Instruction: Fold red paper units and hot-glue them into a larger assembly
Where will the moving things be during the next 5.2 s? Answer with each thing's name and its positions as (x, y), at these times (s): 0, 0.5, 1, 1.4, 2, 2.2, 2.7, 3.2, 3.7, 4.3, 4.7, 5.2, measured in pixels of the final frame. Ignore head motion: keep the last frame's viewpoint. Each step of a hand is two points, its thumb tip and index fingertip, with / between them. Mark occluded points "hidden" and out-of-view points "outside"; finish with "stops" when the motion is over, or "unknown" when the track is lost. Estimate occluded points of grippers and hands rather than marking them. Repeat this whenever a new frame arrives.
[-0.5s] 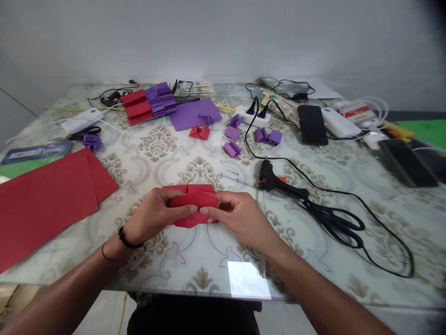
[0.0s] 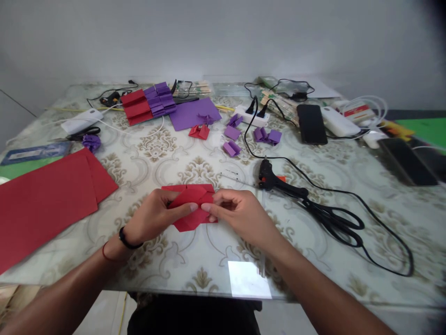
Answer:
small folded red paper unit: (190, 208) (190, 211) (188, 204) (189, 210) (198, 229) (197, 229) (196, 218) (194, 223) (195, 220) (196, 215) (193, 221) (196, 211)
left hand: (196, 205)/(184, 219) (196, 206)/(190, 217) (193, 198)/(190, 207) (196, 205)/(183, 221) (202, 222)/(173, 225) (201, 223)/(171, 225) (199, 209)/(196, 208) (198, 206)/(199, 203) (197, 204)/(198, 202) (200, 208)/(199, 206) (197, 207)/(196, 214) (195, 198)/(194, 200)
right hand: (198, 206)/(209, 215) (210, 189)/(211, 210) (231, 176)/(236, 171) (235, 170)/(239, 168) (201, 210)/(200, 216) (203, 208)/(200, 216) (199, 212)/(213, 221) (203, 206)/(207, 206) (205, 207)/(201, 209) (202, 204)/(203, 212) (202, 206)/(205, 218) (206, 199)/(211, 209)

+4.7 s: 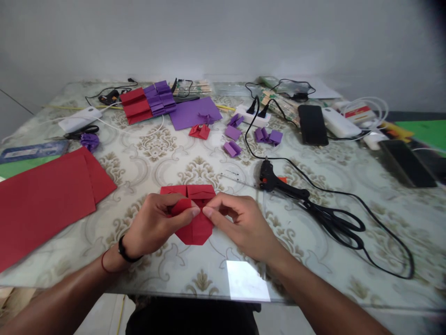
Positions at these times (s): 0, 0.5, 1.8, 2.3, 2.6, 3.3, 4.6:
small folded red paper unit: (193, 222) (196, 213) (207, 219) (206, 221) (206, 224) (202, 227) (198, 210)
left hand: (198, 208)/(197, 215) (195, 199)/(194, 201) (202, 214)/(204, 205) (200, 211)/(203, 215) (199, 210)/(202, 219) (202, 214)/(200, 221) (199, 213)/(201, 191)
right hand: (203, 207)/(206, 220) (207, 201)/(212, 211) (204, 207)/(204, 209) (203, 208)/(202, 209) (203, 208)/(204, 214) (201, 208)/(201, 217) (203, 214)/(199, 191)

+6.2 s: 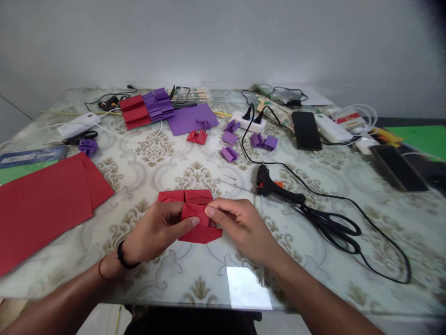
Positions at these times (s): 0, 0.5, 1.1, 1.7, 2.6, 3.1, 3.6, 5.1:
small folded red paper unit: (199, 224) (198, 226) (190, 209) (193, 228) (193, 223) stops
left hand: (198, 218)/(192, 230) (200, 221)/(194, 231) (190, 204)/(188, 208) (195, 215)/(197, 213) (195, 212)/(198, 212) (198, 219)/(198, 222) (194, 213)/(193, 224) (196, 211)/(168, 230)
right hand: (204, 208)/(207, 225) (199, 212)/(218, 229) (199, 210)/(206, 217) (206, 212)/(199, 215) (199, 213)/(200, 218) (199, 215)/(202, 225) (197, 219)/(196, 213) (198, 210)/(208, 224)

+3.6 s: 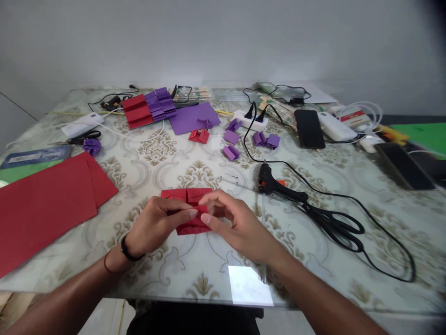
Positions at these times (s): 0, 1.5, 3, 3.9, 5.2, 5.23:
small folded red paper unit: (195, 219) (196, 221) (195, 216) (173, 201) (200, 221) (199, 221)
larger red folded paper assembly: (187, 197) (187, 197) (187, 197) (183, 185) (178, 190) (178, 190)
left hand: (197, 211)/(196, 222) (199, 209)/(172, 227) (201, 220)/(199, 209) (181, 195)/(172, 182) (203, 213)/(202, 221) (204, 214)/(204, 218)
right hand: (200, 217)/(199, 211) (201, 208)/(211, 222) (204, 206)/(209, 220) (197, 219)/(187, 214) (217, 203)/(219, 218) (223, 200)/(221, 213)

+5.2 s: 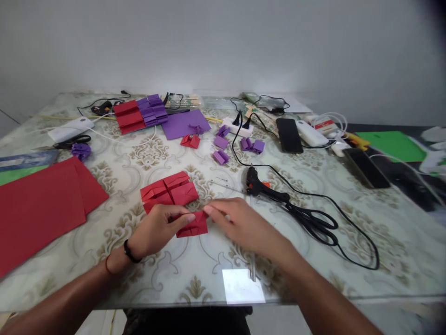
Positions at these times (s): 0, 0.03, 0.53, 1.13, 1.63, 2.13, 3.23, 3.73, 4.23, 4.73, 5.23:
black hot glue gun: (259, 185) (259, 185) (257, 183) (255, 198) (239, 220) (232, 224) (229, 223) (230, 222) (234, 219) (237, 217) (240, 223)
left hand: (195, 216)/(194, 223) (195, 217)/(196, 221) (192, 231)/(199, 224) (189, 229)/(197, 233) (199, 234)/(205, 214) (197, 230)/(203, 216) (197, 228)/(201, 213) (198, 230)/(201, 213) stops
right hand: (208, 205)/(210, 219) (213, 202)/(212, 215) (265, 194)/(260, 181) (237, 203)/(243, 207) (231, 224)/(232, 228) (224, 227)/(233, 228) (221, 225)/(231, 228) (223, 225)/(234, 228) (227, 223)/(238, 226) (230, 223)/(242, 226) (240, 227)/(240, 229)

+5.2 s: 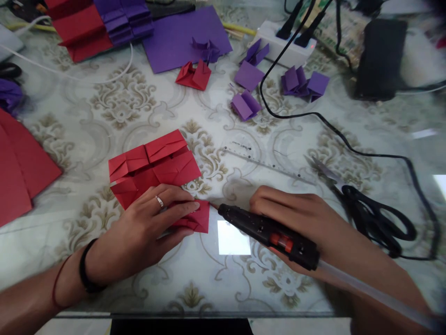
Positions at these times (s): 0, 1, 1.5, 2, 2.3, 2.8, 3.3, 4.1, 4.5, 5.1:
black hot glue gun: (270, 234) (261, 178) (261, 178) (261, 178) (261, 178) (261, 184) (288, 231) (238, 234) (239, 235) (253, 237)
left hand: (193, 227)/(205, 209) (189, 226)/(197, 217) (187, 227)/(197, 219) (191, 229)/(198, 212) (190, 231)/(195, 216) (177, 219)/(186, 230) (172, 224)/(196, 233) (170, 222)/(202, 230) (167, 221)/(202, 230) (168, 222)/(197, 231)
right hand: (262, 227)/(265, 234) (248, 222)/(213, 212) (237, 222)/(211, 213) (273, 195)/(258, 191) (322, 160)/(311, 174) (283, 194)/(273, 177) (260, 222)/(266, 227) (234, 224)/(249, 236) (235, 226)/(250, 236) (242, 232)/(260, 239)

